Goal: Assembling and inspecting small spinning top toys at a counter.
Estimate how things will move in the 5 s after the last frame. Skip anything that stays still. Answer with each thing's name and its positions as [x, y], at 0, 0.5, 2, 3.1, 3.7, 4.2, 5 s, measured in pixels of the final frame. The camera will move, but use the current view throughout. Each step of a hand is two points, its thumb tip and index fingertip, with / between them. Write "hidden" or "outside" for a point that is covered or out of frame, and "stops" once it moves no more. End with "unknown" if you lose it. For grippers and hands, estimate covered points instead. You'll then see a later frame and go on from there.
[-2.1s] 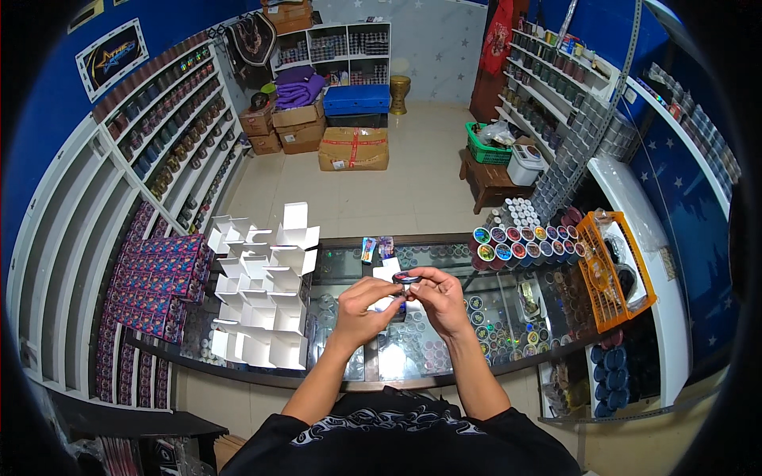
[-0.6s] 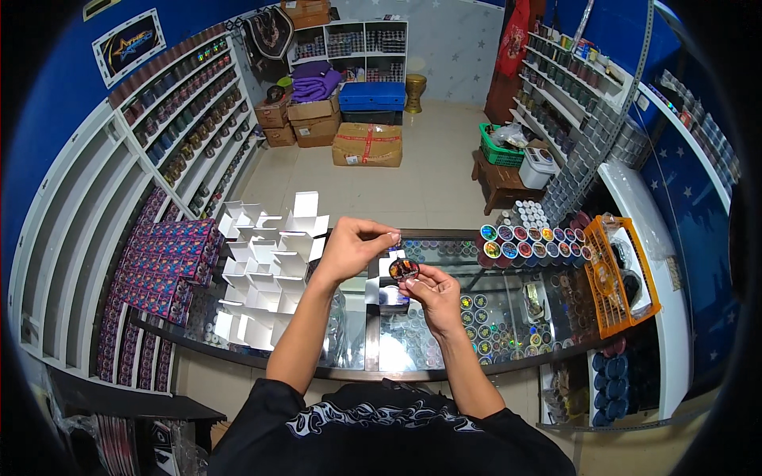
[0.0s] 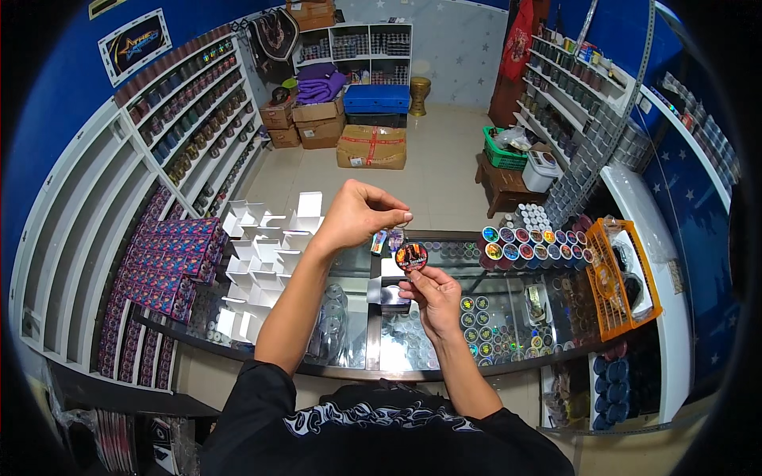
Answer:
left hand: [407, 216]/[404, 211] [412, 208]/[409, 203] [418, 230]/[420, 220] [390, 241]/[391, 230] [395, 251]/[398, 240] [391, 255]/[390, 244] [389, 266]/[386, 252]
right hand: [416, 273]/[413, 267] [417, 271]/[412, 269] [420, 258]/[415, 254] [420, 260]/[417, 257] [421, 253]/[425, 238] [414, 257]/[416, 241] [408, 265]/[411, 253]

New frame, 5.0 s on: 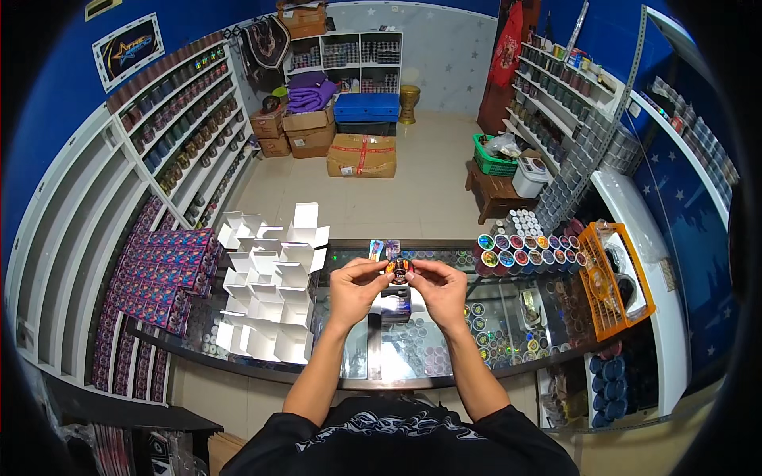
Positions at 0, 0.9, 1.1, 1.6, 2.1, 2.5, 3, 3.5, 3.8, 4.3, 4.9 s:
round black and orange keychain: [399, 270] [396, 298] [394, 302] [395, 303] [393, 303] [393, 303] [398, 297] [402, 300] [396, 291] stops
left hand: [390, 276]/[387, 262] [387, 301]/[387, 294] [389, 303]/[390, 296] [389, 306]/[389, 298] [389, 306]/[388, 294] [388, 305]/[388, 294] [393, 292]/[393, 287] [394, 296]/[394, 291] [389, 290]/[389, 287] [389, 288]/[387, 281] [390, 295]/[388, 287]
right hand: [409, 275]/[411, 263] [405, 298]/[406, 292] [405, 301]/[404, 294] [407, 298]/[406, 294] [403, 301]/[405, 295] [403, 302]/[405, 296] [405, 289]/[405, 287] [409, 281]/[400, 281] [403, 298]/[397, 292] [404, 289]/[404, 278] [403, 295]/[404, 284]

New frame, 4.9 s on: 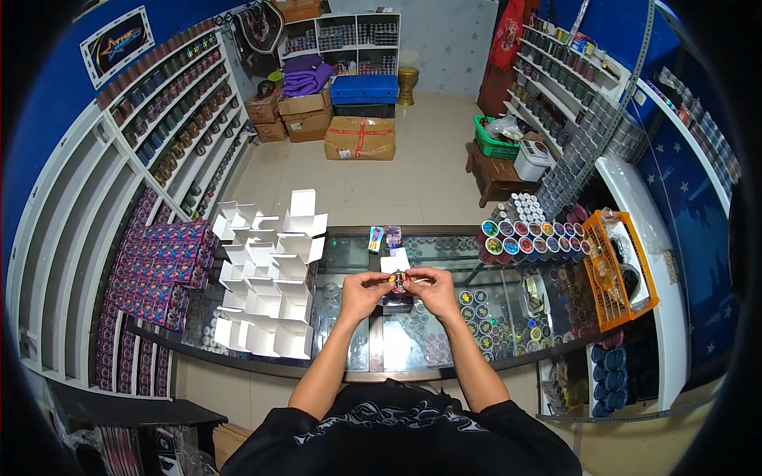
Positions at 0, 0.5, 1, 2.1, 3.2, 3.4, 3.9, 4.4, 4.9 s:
right hand: [406, 285]/[406, 273] [405, 291]/[406, 283] [403, 294]/[403, 289] [409, 291]/[409, 279] [409, 291]/[415, 278] [406, 293]/[412, 277] [409, 288]/[410, 272] [416, 285]/[411, 277] [409, 285]/[410, 279]

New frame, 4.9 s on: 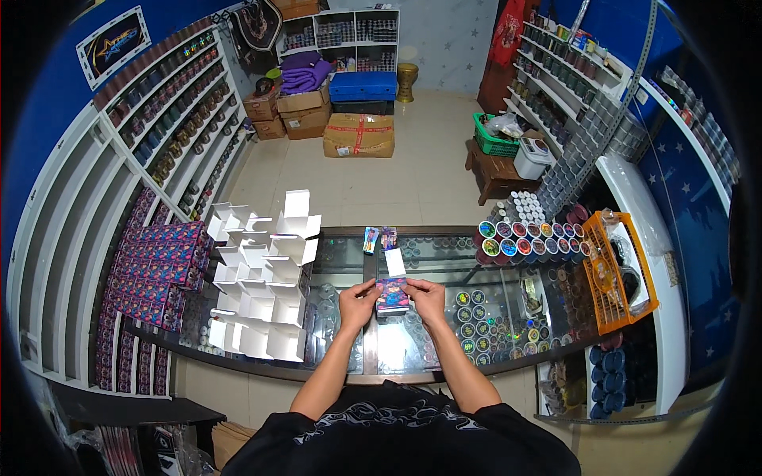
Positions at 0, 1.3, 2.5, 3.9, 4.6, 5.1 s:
left hand: [381, 289]/[375, 281] [386, 299]/[385, 286] [386, 313]/[388, 306] stops
right hand: [403, 287]/[405, 281] [402, 300]/[399, 293] [399, 313]/[398, 307] [411, 311]/[407, 304] [409, 310]/[406, 304] [404, 312]/[402, 305]

